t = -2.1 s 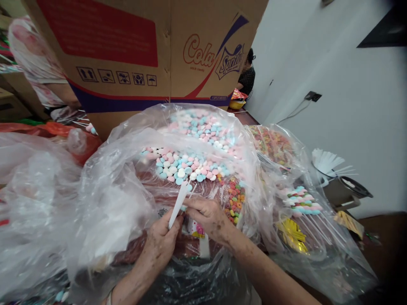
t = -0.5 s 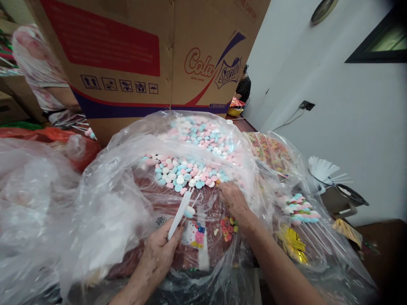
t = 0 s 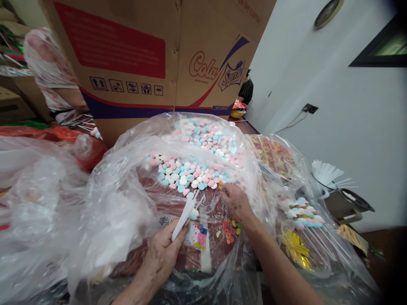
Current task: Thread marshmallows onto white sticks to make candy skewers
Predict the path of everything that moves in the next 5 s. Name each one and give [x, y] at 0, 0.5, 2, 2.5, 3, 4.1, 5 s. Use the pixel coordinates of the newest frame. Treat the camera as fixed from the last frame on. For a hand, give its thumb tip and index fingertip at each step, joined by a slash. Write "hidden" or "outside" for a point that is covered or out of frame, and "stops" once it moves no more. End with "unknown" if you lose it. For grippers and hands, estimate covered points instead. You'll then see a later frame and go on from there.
left hand: [185, 228]/[183, 244] [188, 227]/[194, 230] [184, 226]/[181, 244] [184, 226]/[186, 235] [185, 227]/[186, 235] [185, 226]/[182, 244] [185, 226]/[186, 238]
right hand: [222, 192]/[219, 193] [210, 196]/[209, 192] [216, 187]/[209, 184] [217, 198]/[212, 195] [215, 189]/[210, 188] [215, 196]/[215, 200] [216, 194]/[210, 193]

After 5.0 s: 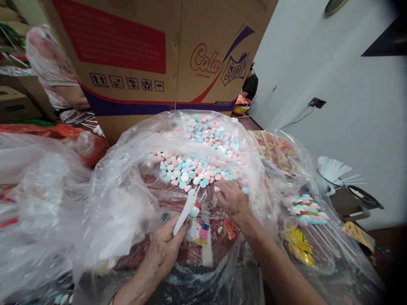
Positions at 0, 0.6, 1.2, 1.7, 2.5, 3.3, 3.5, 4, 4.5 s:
bundle of white sticks: [185, 213] [186, 213] [190, 213] [194, 216] [192, 214] [186, 212] [185, 211] [185, 209] [182, 206]
pink and white marshmallows: [217, 189] [223, 195] [216, 200] [215, 196] [207, 194] [199, 204] [197, 204] stops
left hand: [187, 223]/[188, 234] [188, 223]/[185, 239] [189, 224]/[191, 233] [191, 227]/[194, 236] [189, 224]/[191, 237] [188, 224]/[183, 242] [187, 224]/[183, 240] [188, 224]/[185, 238] [188, 223]/[184, 236]
right hand: [218, 191]/[212, 190] [224, 197]/[225, 198] [215, 200]/[217, 201] [216, 195]/[219, 193] [207, 196]/[202, 191] [211, 210]/[203, 196] [242, 212]/[234, 208] [234, 209]/[225, 206] [245, 222]/[240, 220]

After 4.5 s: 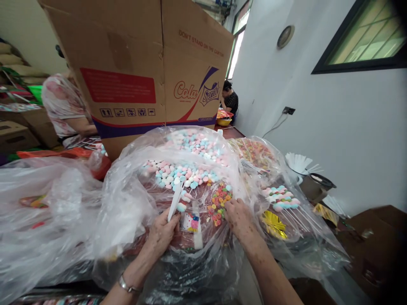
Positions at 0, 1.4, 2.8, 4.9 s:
bundle of white sticks: [175, 202] [172, 206] [183, 209] [169, 205]
marshmallow skewer: [184, 201] [184, 204] [189, 208] [183, 203]
orange gummy ring: hidden hidden [199, 192] [188, 195]
right hand: [228, 210]/[225, 211] [216, 198]/[210, 199] [201, 195]/[196, 189] unknown

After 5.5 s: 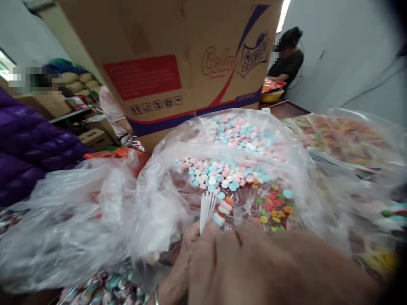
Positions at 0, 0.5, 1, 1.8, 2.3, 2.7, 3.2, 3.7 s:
bundle of white sticks: [194, 209] [192, 208] [193, 209] [195, 208] [196, 209] [197, 209] [207, 214] [209, 213]
marshmallow skewer: [210, 207] [208, 204] [209, 204] [210, 204] [212, 204] [212, 204] [219, 208] [219, 209]
pink and white marshmallows: [212, 202] [210, 200] [211, 200] [212, 201] [212, 201] [213, 201] [221, 206] [222, 205]
orange gummy ring: [216, 195] [213, 192] [214, 193] [215, 193] [216, 193] [217, 194] [225, 199] [226, 199]

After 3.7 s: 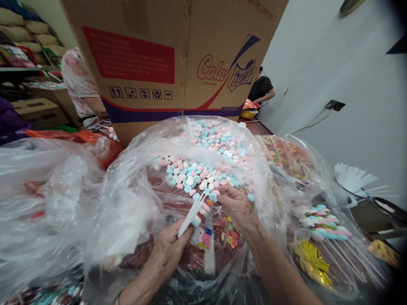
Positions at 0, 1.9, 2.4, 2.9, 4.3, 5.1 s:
bundle of white sticks: [191, 215] hidden hidden [178, 211] stops
marshmallow skewer: [202, 212] [319, 202] [348, 213] [346, 222] stops
pink and white marshmallows: [205, 208] [320, 197] hidden hidden hidden hidden
blue and pink marshmallows: [214, 196] [322, 185] hidden hidden hidden hidden
right hand: [215, 195]/[215, 192] [320, 203]/[315, 178] [352, 220]/[340, 207] [350, 198]/[343, 190] [227, 205]/[225, 208] [218, 189]/[214, 188]

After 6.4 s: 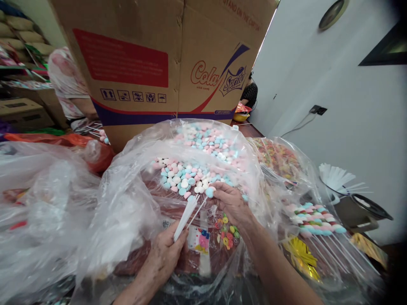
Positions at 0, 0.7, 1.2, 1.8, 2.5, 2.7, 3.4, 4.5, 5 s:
marshmallow skewer: [198, 212] [197, 212] [197, 213] [189, 220] [193, 217] [192, 217] [193, 217] [200, 217] [191, 215]
blue and pink marshmallows: [211, 191] [210, 192] [206, 197] [190, 219] [191, 219] [191, 219] [192, 219] hidden [189, 218]
left hand: [188, 230]/[184, 248] [187, 230]/[184, 248] [187, 229]/[185, 246] [186, 229]/[183, 244] [187, 229]/[183, 244] [187, 229]/[183, 246] [186, 230]/[184, 245] [190, 230]/[193, 238] [186, 227]/[182, 246]
right hand: [211, 192]/[211, 188] [211, 192]/[209, 187] [207, 198]/[201, 190] [193, 222]/[183, 213] [235, 211]/[232, 214] [227, 207]/[225, 213] [222, 206]/[222, 213] [214, 205]/[207, 202] [213, 189]/[207, 190]

